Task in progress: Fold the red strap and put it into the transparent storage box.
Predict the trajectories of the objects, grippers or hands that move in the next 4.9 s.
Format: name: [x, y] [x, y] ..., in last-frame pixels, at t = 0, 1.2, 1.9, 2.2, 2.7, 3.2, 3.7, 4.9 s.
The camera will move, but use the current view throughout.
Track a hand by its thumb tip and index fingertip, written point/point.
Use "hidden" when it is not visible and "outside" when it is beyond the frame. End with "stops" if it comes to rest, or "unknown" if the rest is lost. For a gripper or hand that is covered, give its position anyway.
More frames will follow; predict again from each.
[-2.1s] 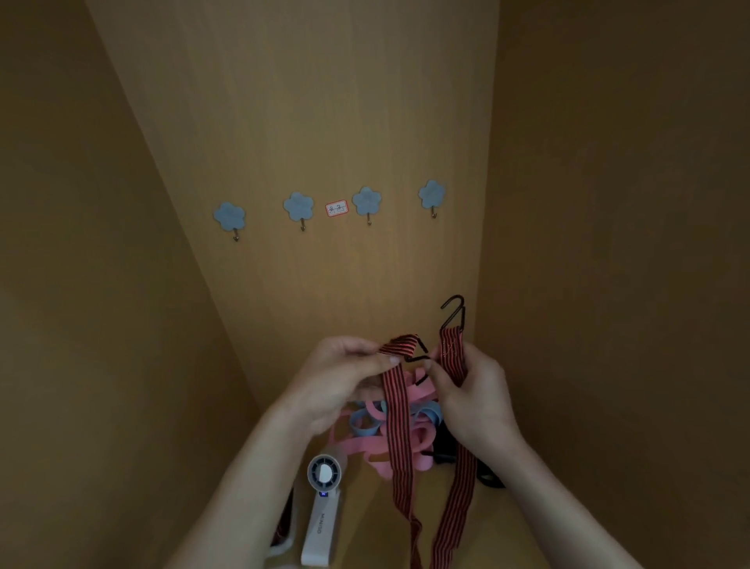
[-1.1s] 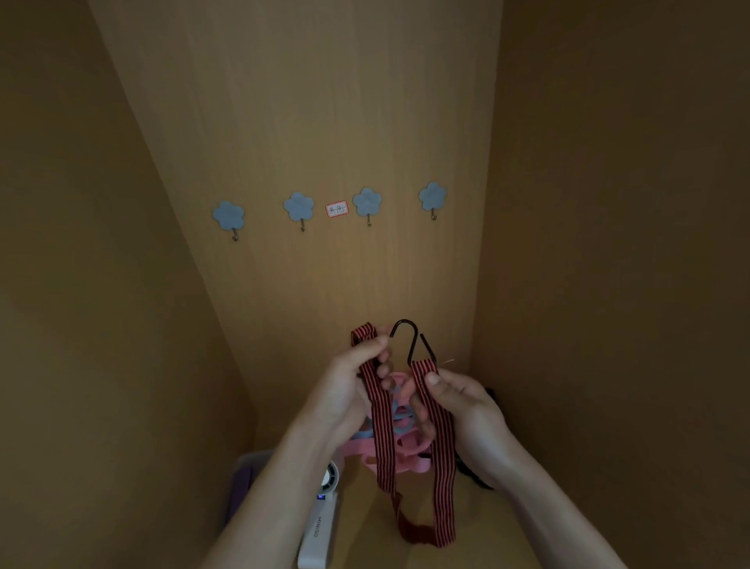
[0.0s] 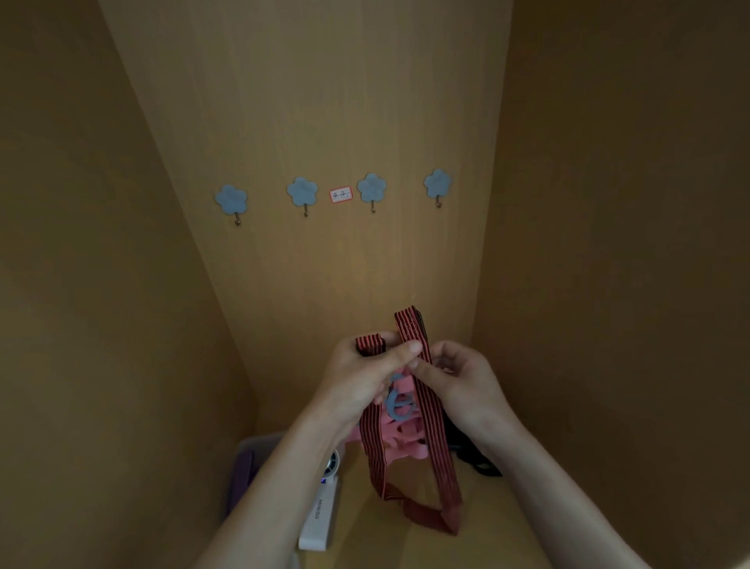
red striped strap with black hooks: [431, 422] [416, 417] [403, 400] [399, 363] [397, 350] [405, 312] [363, 326] [395, 320]
left hand: [415, 343]/[415, 361] [412, 346]/[404, 355] [375, 306]/[388, 313] [359, 266]/[386, 274] [362, 237]/[399, 237] [364, 211]/[399, 208] [344, 214]/[373, 220] [413, 226]/[421, 231]
right hand: [407, 358]/[412, 369] [409, 360]/[419, 369] [425, 312]/[419, 309] [416, 286]/[410, 277] [414, 248]/[412, 244] [412, 219]/[415, 216] [435, 206]/[434, 204] [409, 211]/[403, 212]

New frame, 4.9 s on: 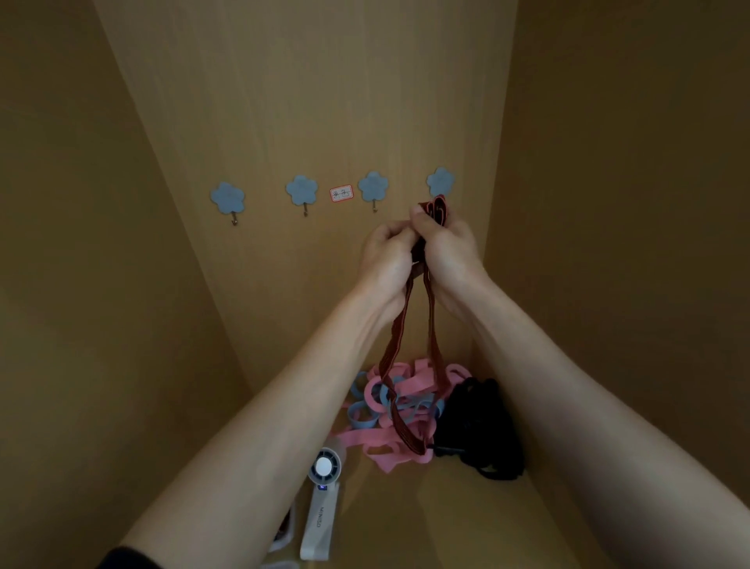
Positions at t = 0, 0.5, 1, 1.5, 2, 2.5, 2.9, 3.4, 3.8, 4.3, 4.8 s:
red striped strap with black hooks: [401, 323] [445, 302] [450, 330] [419, 309] [412, 359] [414, 395] [397, 313] [403, 384] [382, 378] [390, 363] [392, 373]
left hand: [419, 225]/[427, 231] [425, 392]/[430, 394] [418, 448]/[419, 455] [423, 265]/[428, 255] [411, 285]/[426, 287] [376, 290]/[405, 292] [369, 246]/[388, 267] [362, 289]/[409, 320] [355, 285]/[396, 320] [370, 277]/[404, 304] [366, 303]/[407, 329]
right hand: [415, 210]/[408, 211] [482, 162]/[480, 174] [459, 201]/[465, 197] [406, 244]/[386, 240] [412, 264]/[396, 246] [418, 334]/[395, 314] [388, 312]/[384, 294] [387, 323]/[381, 309] [380, 361]/[371, 355] [384, 335]/[379, 314] [389, 348]/[369, 325]

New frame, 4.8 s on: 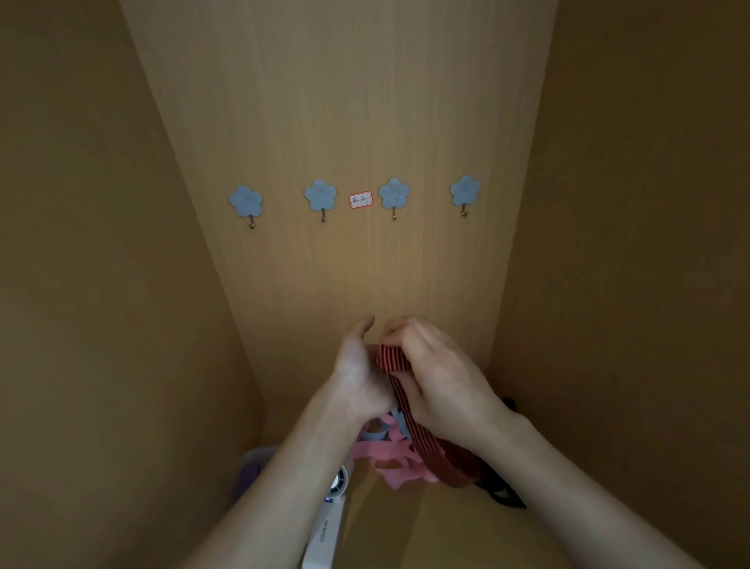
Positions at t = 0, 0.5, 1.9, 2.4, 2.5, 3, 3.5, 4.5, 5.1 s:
red striped strap with black hooks: [404, 393] [387, 378] [380, 375] [368, 397] [361, 403] [303, 411] [271, 433] [257, 457] [259, 459]
left hand: [381, 316]/[422, 345] [358, 283]/[405, 310] [367, 310]/[402, 341] [340, 313]/[381, 344] [333, 326]/[372, 359] [308, 429]/[301, 396] [266, 432]/[260, 420] [281, 507]/[266, 484] [289, 505]/[268, 486]
right hand: [402, 368]/[382, 342] [388, 362]/[391, 327] [398, 415]/[375, 384] [357, 418]/[369, 358] [350, 431]/[362, 371] [302, 441]/[296, 396] [284, 424]/[275, 415] [280, 458]/[265, 446] [272, 464]/[263, 445]

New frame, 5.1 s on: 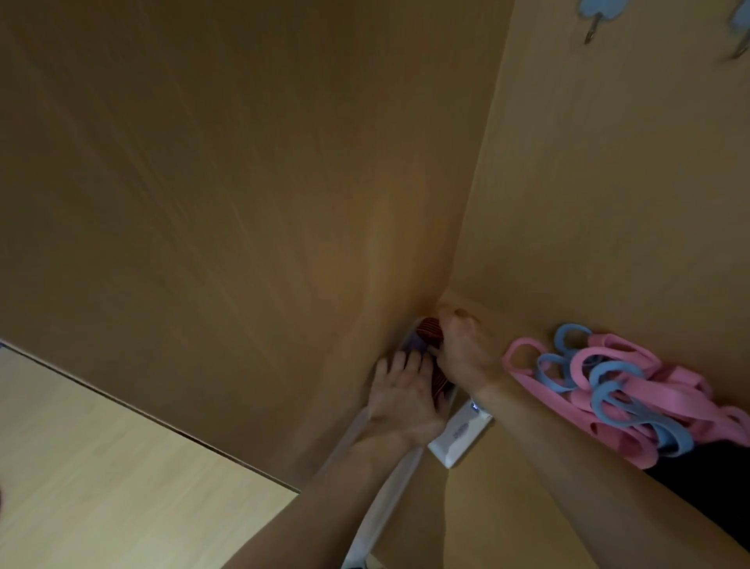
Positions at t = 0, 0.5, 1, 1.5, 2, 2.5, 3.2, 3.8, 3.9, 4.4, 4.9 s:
red striped strap with black hooks: [430, 332] [437, 324] [447, 316] [430, 324] [433, 329] [437, 327] [449, 336] [474, 365] [482, 368] [453, 403] [453, 403]
left hand: [442, 391]/[428, 359] [451, 387]/[434, 357] [457, 384]/[440, 355] [451, 386]/[431, 351] [451, 386]/[430, 332] [447, 385]/[430, 329] [444, 385]/[431, 337] [443, 386]/[442, 336] stops
right hand: [440, 344]/[439, 322] [444, 346]/[441, 332] [448, 340]/[447, 329] [437, 336]/[425, 328] [446, 353]/[438, 347] [439, 350]/[444, 343] [439, 344]/[445, 334] [461, 418]/[455, 411] [408, 502]/[406, 501] [392, 487]/[401, 509] [418, 523]/[414, 528]

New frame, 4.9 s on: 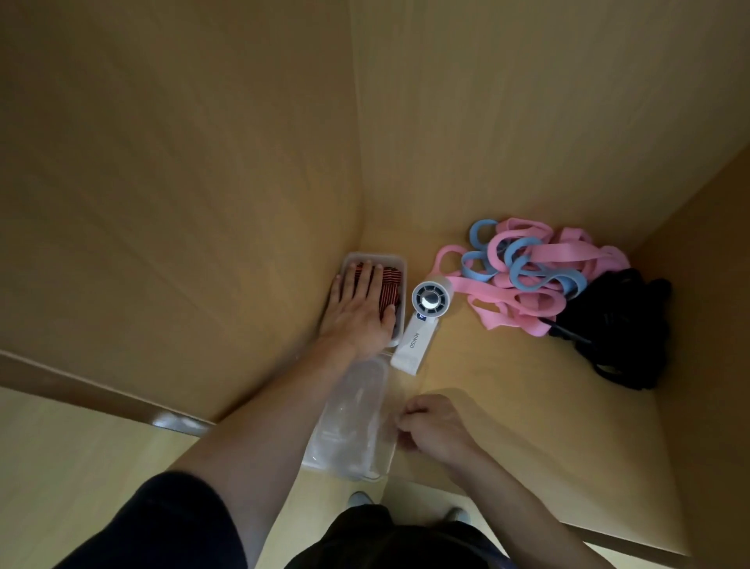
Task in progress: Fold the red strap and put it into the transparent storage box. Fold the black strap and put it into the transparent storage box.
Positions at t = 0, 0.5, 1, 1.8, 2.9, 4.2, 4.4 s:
transparent storage box holding straps: [376, 299] [376, 299] [376, 299] [384, 326] [374, 320] [545, 403] [541, 402]
clear plastic lid: [357, 419] [452, 379] [399, 347] [397, 332] [390, 328] [584, 398] [564, 392]
left hand: [389, 302]/[374, 262] [383, 307]/[368, 271] [368, 314]/[352, 285] [381, 312]/[372, 291] [370, 313]/[369, 299] [545, 387]/[545, 370] [546, 378]/[538, 368]
right hand: [402, 427]/[399, 431] [473, 366]/[472, 364] [421, 348]/[412, 352] [420, 331]/[415, 330] [409, 323]/[403, 333] [595, 408]/[588, 408] [582, 395]/[574, 404]

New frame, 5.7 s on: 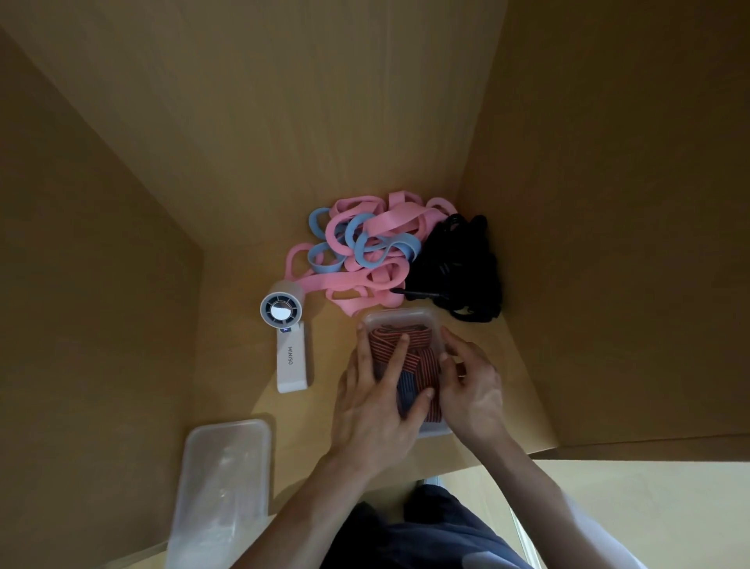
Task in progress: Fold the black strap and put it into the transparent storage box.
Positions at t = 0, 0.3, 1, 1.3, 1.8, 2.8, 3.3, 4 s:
transparent storage box holding straps: [405, 373] [405, 373] [405, 373] [405, 373] [410, 379] [401, 378] [377, 366] [362, 388]
clear plastic lid: [405, 371] [405, 370] [412, 369] [414, 371] [409, 377] [400, 373] [377, 360] [367, 378]
left hand: [429, 390]/[404, 332] [428, 393]/[402, 335] [431, 381]/[401, 311] [428, 372]/[401, 313] [366, 312]/[372, 325] [413, 440]/[408, 400] [394, 420]/[337, 351] [375, 431]/[332, 336]
right hand: [450, 357]/[440, 327] [446, 351]/[437, 308] [432, 352]/[429, 306] [426, 298]/[430, 311] [422, 307]/[418, 315] [413, 302]/[416, 316] [420, 343]/[404, 309] [369, 436]/[351, 374]

